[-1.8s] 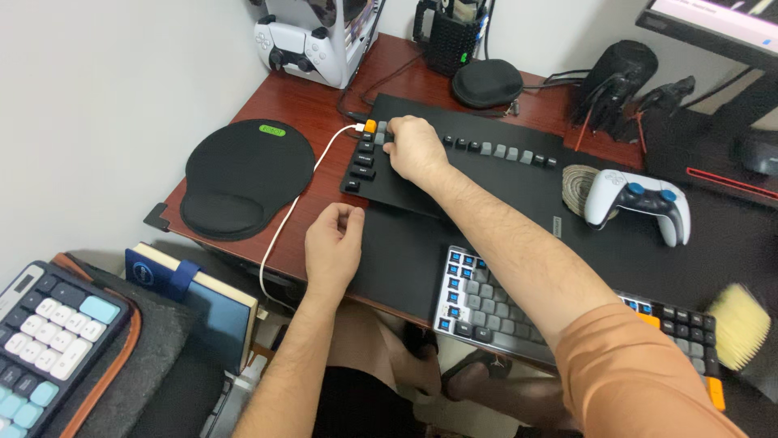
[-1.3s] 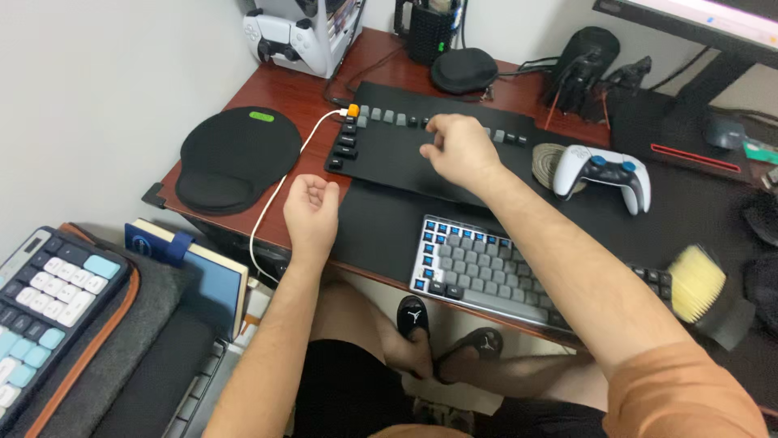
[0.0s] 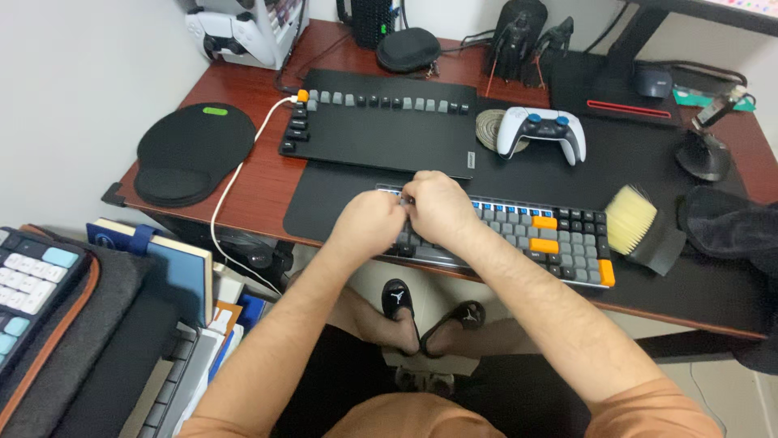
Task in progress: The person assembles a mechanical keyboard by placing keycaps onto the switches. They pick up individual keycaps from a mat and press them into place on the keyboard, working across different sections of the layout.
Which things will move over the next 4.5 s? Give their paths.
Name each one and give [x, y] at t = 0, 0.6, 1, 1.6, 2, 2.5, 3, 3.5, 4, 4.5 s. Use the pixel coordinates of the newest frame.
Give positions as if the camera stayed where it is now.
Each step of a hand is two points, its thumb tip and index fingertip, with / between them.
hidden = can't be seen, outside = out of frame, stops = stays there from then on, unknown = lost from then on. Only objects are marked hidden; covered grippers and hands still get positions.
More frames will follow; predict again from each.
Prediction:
gray keycap: [404, 206] [403, 205] [370, 164] [327, 104] stops
gray keycap: hidden hidden hidden hidden hidden [404, 205] [417, 205] [413, 207] [415, 205] [420, 181]
left hand: [399, 206]/[396, 215] [396, 195]/[398, 206] [366, 152]/[370, 158] [332, 183]/[327, 180] [334, 184]/[330, 183] [338, 190]/[347, 187] [407, 202]/[401, 218] [405, 191]/[407, 210] [404, 188]/[400, 206] [420, 191]/[420, 186]
right hand: [406, 209]/[407, 200] [405, 205]/[406, 198] [373, 169]/[370, 160] [329, 111]/[330, 101] [330, 110]/[330, 100] [389, 155]/[394, 151] [420, 214]/[423, 203] [421, 213]/[421, 206] [421, 207]/[422, 200] [424, 185]/[424, 187]

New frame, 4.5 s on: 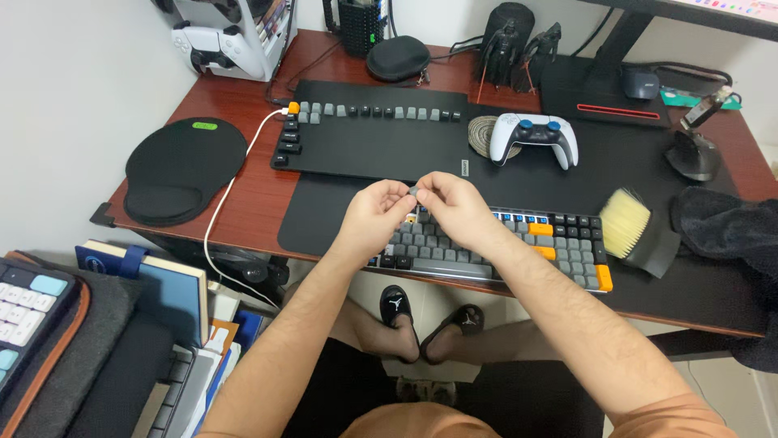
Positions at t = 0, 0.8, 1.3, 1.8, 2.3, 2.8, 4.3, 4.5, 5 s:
gray keycap: [413, 191] [403, 189] [400, 145] [334, 120] [329, 118] [327, 125] stops
blue-stem keyboard switch: [411, 198] [398, 195] [363, 193] [346, 203] [342, 201] [396, 184] [413, 217] stops
left hand: [414, 201]/[414, 196] [405, 199]/[402, 195] [367, 194]/[371, 192] [347, 206]/[350, 201] [345, 204]/[348, 200] [396, 191]/[395, 183] [372, 212]/[375, 203] stops
right hand: [418, 195]/[418, 197] [409, 188]/[400, 190] [402, 152]/[403, 144] [339, 127]/[337, 117] [333, 125]/[332, 109] [399, 179]/[393, 178] [416, 218]/[420, 219] stops

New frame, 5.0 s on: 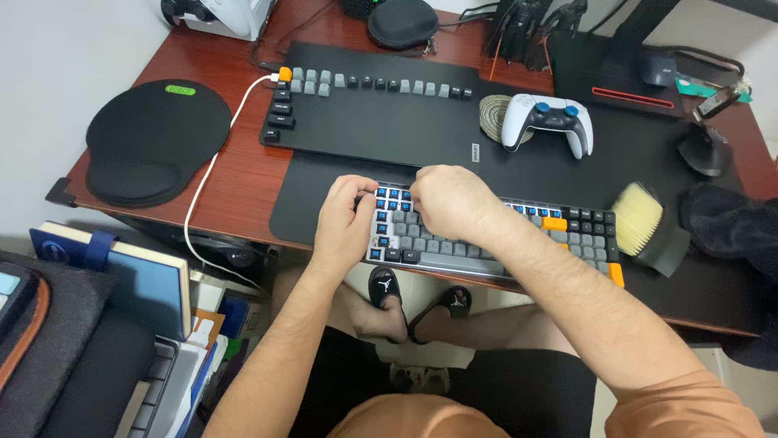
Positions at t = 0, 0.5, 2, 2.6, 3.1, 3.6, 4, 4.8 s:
left hand: [369, 195]/[374, 186] [361, 195]/[372, 187] [359, 193]/[368, 187] [358, 192]/[368, 186] [359, 193]/[367, 188] [393, 223]/[404, 210] [417, 213]/[422, 206] [418, 202]/[411, 201]
right hand: [417, 208]/[422, 207] [423, 209]/[425, 206] [427, 206]/[422, 207] [426, 205]/[423, 207] [428, 209]/[424, 210] [434, 228]/[435, 207] [435, 219]/[435, 202] [445, 219]/[433, 209]

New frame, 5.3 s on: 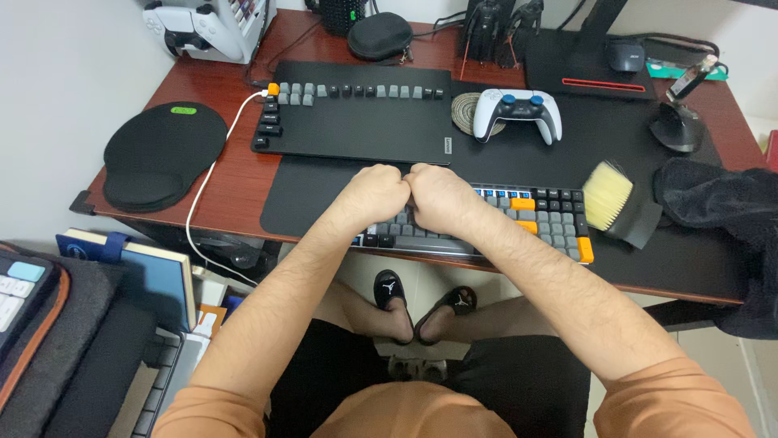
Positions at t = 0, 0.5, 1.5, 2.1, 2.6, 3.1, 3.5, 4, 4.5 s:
gray keycap: [408, 198] [408, 196] [379, 147] [325, 102] stops
left hand: [400, 189]/[396, 195] [401, 185]/[396, 192] [376, 152]/[379, 144] [334, 156]/[326, 153] [332, 159]/[326, 156] [393, 185]/[394, 192] [412, 188]/[405, 201] stops
right hand: [416, 204]/[410, 198] [421, 207]/[408, 188] [381, 158]/[380, 149] [332, 109]/[333, 98] [330, 109]/[332, 96] [419, 197]/[424, 182] [421, 199]/[422, 192] [430, 205]/[422, 198] [433, 209]/[422, 192]

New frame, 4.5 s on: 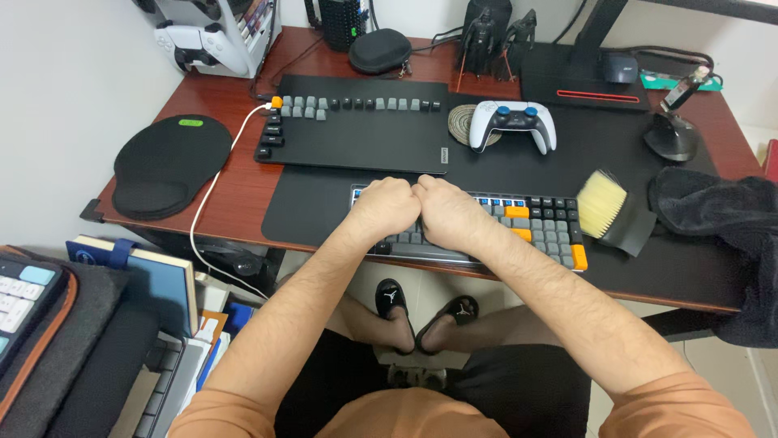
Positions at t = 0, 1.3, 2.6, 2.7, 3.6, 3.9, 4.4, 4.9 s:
gray keycap: [421, 204] [420, 204] [350, 123] [340, 115] [331, 112] stops
left hand: [410, 198]/[405, 208] [406, 206]/[408, 205] [341, 163]/[329, 140] [330, 168]/[322, 148] [333, 173]/[339, 167] [403, 191]/[400, 205] [428, 187]/[419, 213] [424, 184]/[414, 197]
right hand: [428, 218]/[417, 201] [429, 217]/[420, 199] [356, 130]/[358, 120] [345, 122]/[347, 112] [366, 135]/[370, 124] [423, 211]/[426, 193] [434, 207]/[425, 202] [434, 213]/[431, 203]

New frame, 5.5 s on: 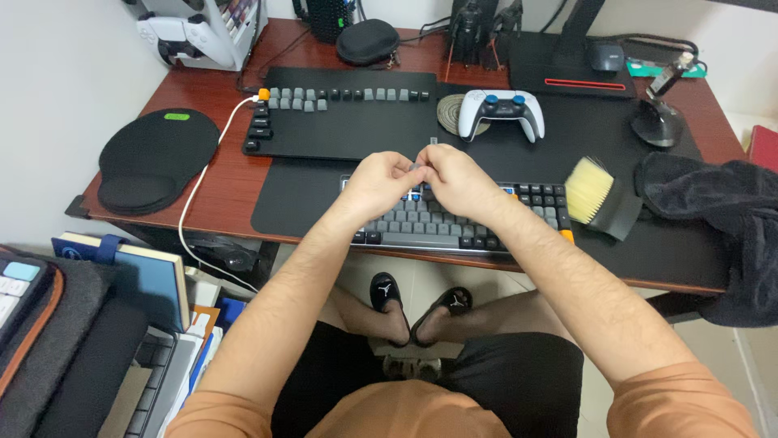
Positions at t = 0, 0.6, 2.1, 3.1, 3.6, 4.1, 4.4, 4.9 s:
gray keycap: [418, 169] [358, 125] [334, 106] stops
gray keycap: hidden [427, 199] [427, 199] [434, 192] [432, 190] [404, 160] [367, 115] [352, 108]
left hand: [426, 174]/[414, 175] [345, 137]/[343, 135] [407, 178]/[400, 193] [430, 179]/[421, 200] [434, 176]/[419, 189] [399, 156]/[401, 169] [337, 137]/[343, 141] [334, 143]/[338, 150]
right hand: [421, 171]/[421, 167] [361, 133]/[363, 124] [432, 197]/[434, 179] [437, 198]/[435, 193] [430, 193]/[432, 187] [402, 174]/[404, 161] [368, 122]/[372, 111] [352, 113]/[355, 105]

